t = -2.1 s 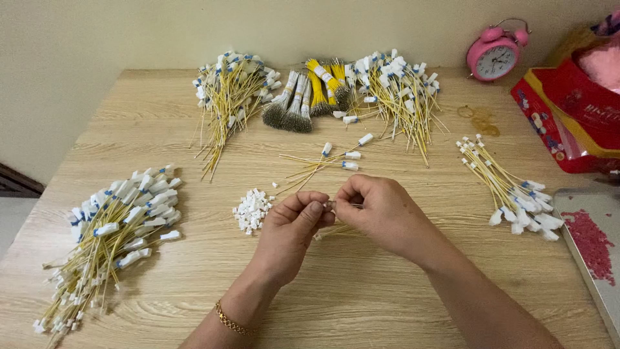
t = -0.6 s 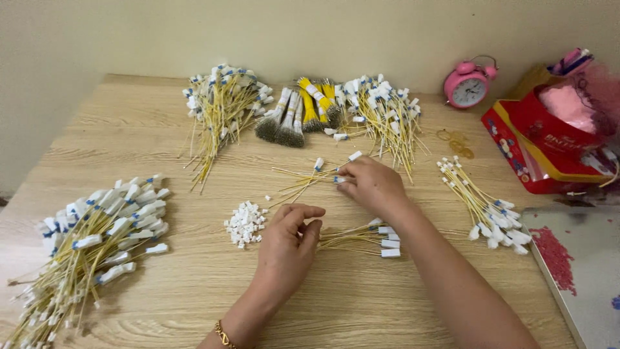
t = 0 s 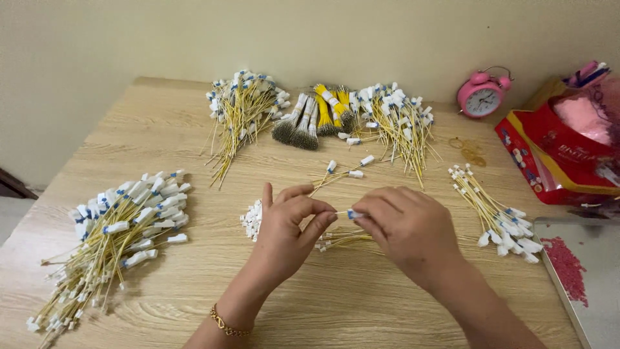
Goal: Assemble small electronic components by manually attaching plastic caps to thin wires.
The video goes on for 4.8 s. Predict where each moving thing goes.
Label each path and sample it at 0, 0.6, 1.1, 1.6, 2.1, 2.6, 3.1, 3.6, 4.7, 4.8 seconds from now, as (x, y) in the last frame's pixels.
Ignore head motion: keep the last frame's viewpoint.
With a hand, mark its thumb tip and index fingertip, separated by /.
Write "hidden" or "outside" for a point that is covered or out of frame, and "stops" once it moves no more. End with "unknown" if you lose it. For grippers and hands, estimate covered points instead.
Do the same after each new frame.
yellow wire with white connector: (343, 213) (327, 206) (325, 203) (325, 206) (324, 207) (321, 207) (330, 203) (332, 203) (343, 212) (344, 212)
small white plastic cap: hidden hidden hidden hidden hidden hidden (274, 198) hidden (320, 210) (321, 210)
left hand: (333, 216)/(333, 216) (320, 211)/(324, 211) (321, 210)/(323, 208) (318, 206)/(320, 205) (318, 211)/(320, 209) (313, 209)/(315, 209) (272, 203)/(271, 196) (286, 195)/(283, 190) (313, 212)/(316, 204) (314, 213)/(318, 204)
right hand: (359, 217)/(361, 208) (330, 211)/(326, 209) (332, 207)/(329, 208) (331, 216)/(327, 215) (330, 212)/(329, 215) (327, 216)/(325, 217) (335, 209)/(333, 213) (336, 212)/(335, 216) (337, 217)/(340, 222) (337, 216)/(341, 221)

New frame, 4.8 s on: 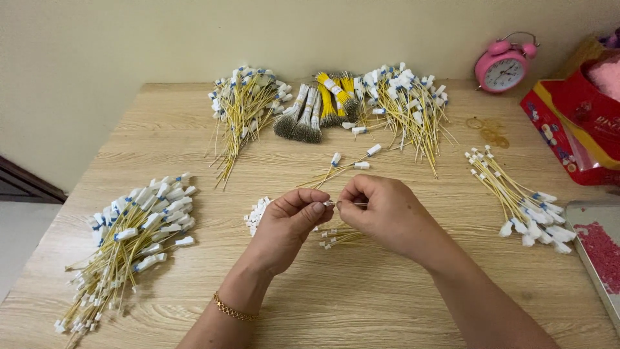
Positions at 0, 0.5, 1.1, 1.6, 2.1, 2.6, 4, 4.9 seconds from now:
yellow wire with white connector: (325, 176) (325, 176) (325, 176) (308, 156) (347, 190) (325, 199) (321, 193) (317, 198)
left hand: (321, 207)/(325, 197) (327, 208)/(329, 200) (335, 220)/(341, 211) (304, 185)/(291, 160) (322, 197)/(325, 198) (329, 204)/(331, 200) (319, 194)/(324, 190) (319, 193)/(318, 191)
right hand: (342, 210)/(347, 214) (338, 212)/(343, 219) (354, 158)/(346, 155) (350, 153)/(345, 152) (395, 182)/(382, 180) (339, 202)/(334, 202) (333, 194)/(328, 195) (330, 201)/(328, 199)

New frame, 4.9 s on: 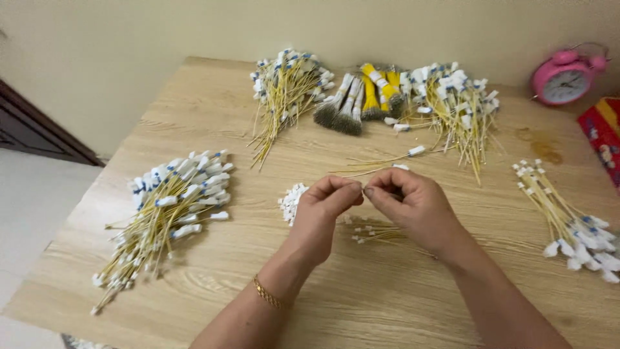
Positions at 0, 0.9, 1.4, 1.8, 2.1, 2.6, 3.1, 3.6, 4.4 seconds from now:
yellow wire with white connector: (366, 189) (372, 188) (374, 189) (375, 188) (372, 191) (364, 188) (371, 190) (373, 191) (380, 196)
left hand: (359, 186)/(358, 184) (317, 189)/(313, 188) (358, 195)/(363, 186) (360, 198)/(364, 187) (358, 191)/(360, 188) (348, 183)/(355, 192) (344, 186)/(350, 180) (349, 190)/(354, 182) (354, 195)/(357, 188)
right hand: (370, 195)/(368, 193) (373, 197)/(370, 199) (378, 197)/(378, 202) (377, 195)/(377, 200) (375, 197)/(373, 202) (368, 194)/(365, 193) (373, 197)/(372, 201) (370, 198)/(374, 203) (374, 202)/(378, 208)

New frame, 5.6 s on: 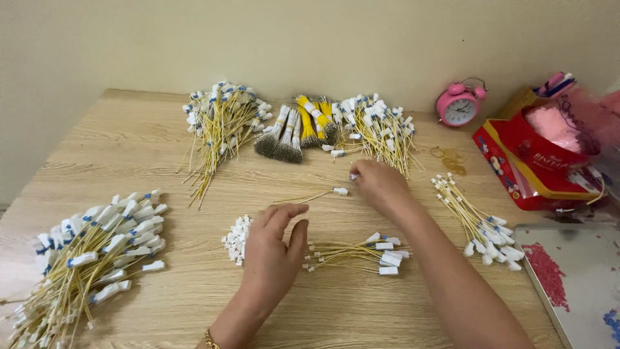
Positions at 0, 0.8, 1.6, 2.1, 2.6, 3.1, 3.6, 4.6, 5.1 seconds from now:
yellow wire with white connector: (349, 177) (354, 213) (330, 222) (328, 222) (325, 223) (325, 221) (330, 221) (326, 223) (327, 227)
left hand: (304, 226)/(305, 210) (311, 225)/(313, 231) (302, 216)/(319, 220) (312, 224)/(318, 219) (314, 224)/(319, 225) (313, 225)/(317, 219) (312, 226)/(315, 217) (311, 227)/(313, 222) (312, 229)/(313, 225)
right hand: (354, 174)/(352, 180) (397, 199)/(389, 192) (335, 227)/(334, 229) (336, 225)/(333, 229) (330, 230)/(328, 230) (332, 227)/(331, 232) (335, 225)/(333, 231) (333, 227)/(333, 233) (331, 232)/(332, 239)

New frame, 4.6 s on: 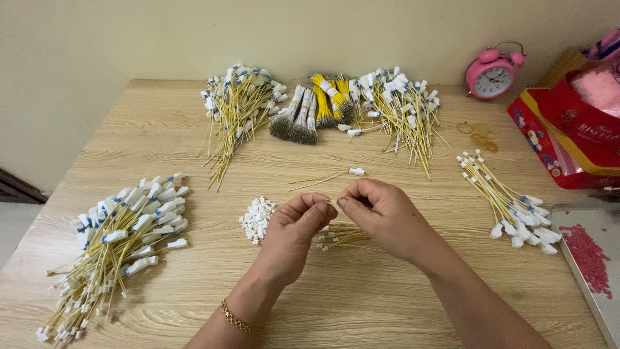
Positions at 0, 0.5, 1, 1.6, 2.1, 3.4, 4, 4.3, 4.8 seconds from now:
left hand: (324, 206)/(326, 201) (326, 207)/(327, 204) (324, 203)/(328, 204) (324, 205)/(329, 210) (325, 201)/(330, 204) (277, 203)/(268, 201) (316, 208)/(324, 198) (316, 209)/(320, 199) (319, 210)/(325, 203)

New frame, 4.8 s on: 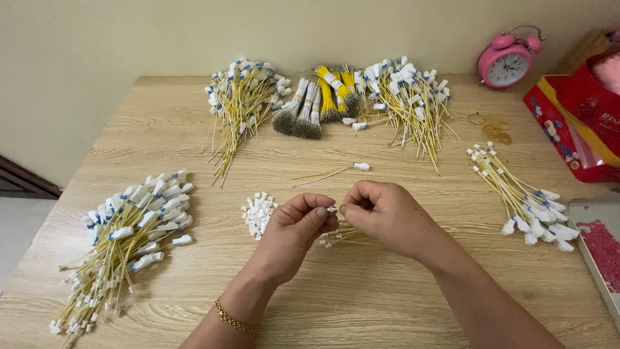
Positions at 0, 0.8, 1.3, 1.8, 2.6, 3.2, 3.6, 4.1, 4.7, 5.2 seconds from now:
yellow wire with white connector: (330, 174) (330, 174) (330, 174) (338, 171) (368, 196) (322, 199) (324, 196) (332, 197) (333, 196) (332, 204)
left hand: (323, 208)/(329, 202) (324, 211)/(331, 205) (336, 220)/(342, 213) (324, 206)/(324, 186) (321, 210)/(325, 211) (315, 207)/(320, 208) (317, 201)/(324, 204) (320, 201)/(323, 197) (321, 201)/(326, 195) (319, 203)/(323, 205)
right hand: (347, 214)/(350, 219) (344, 217)/(352, 223) (352, 216)/(354, 224) (370, 163)/(369, 164) (415, 199)/(411, 185) (330, 203)/(329, 203) (328, 201)/(328, 203) (337, 200)/(333, 203) (338, 202)/(334, 201) (338, 207)/(338, 209)

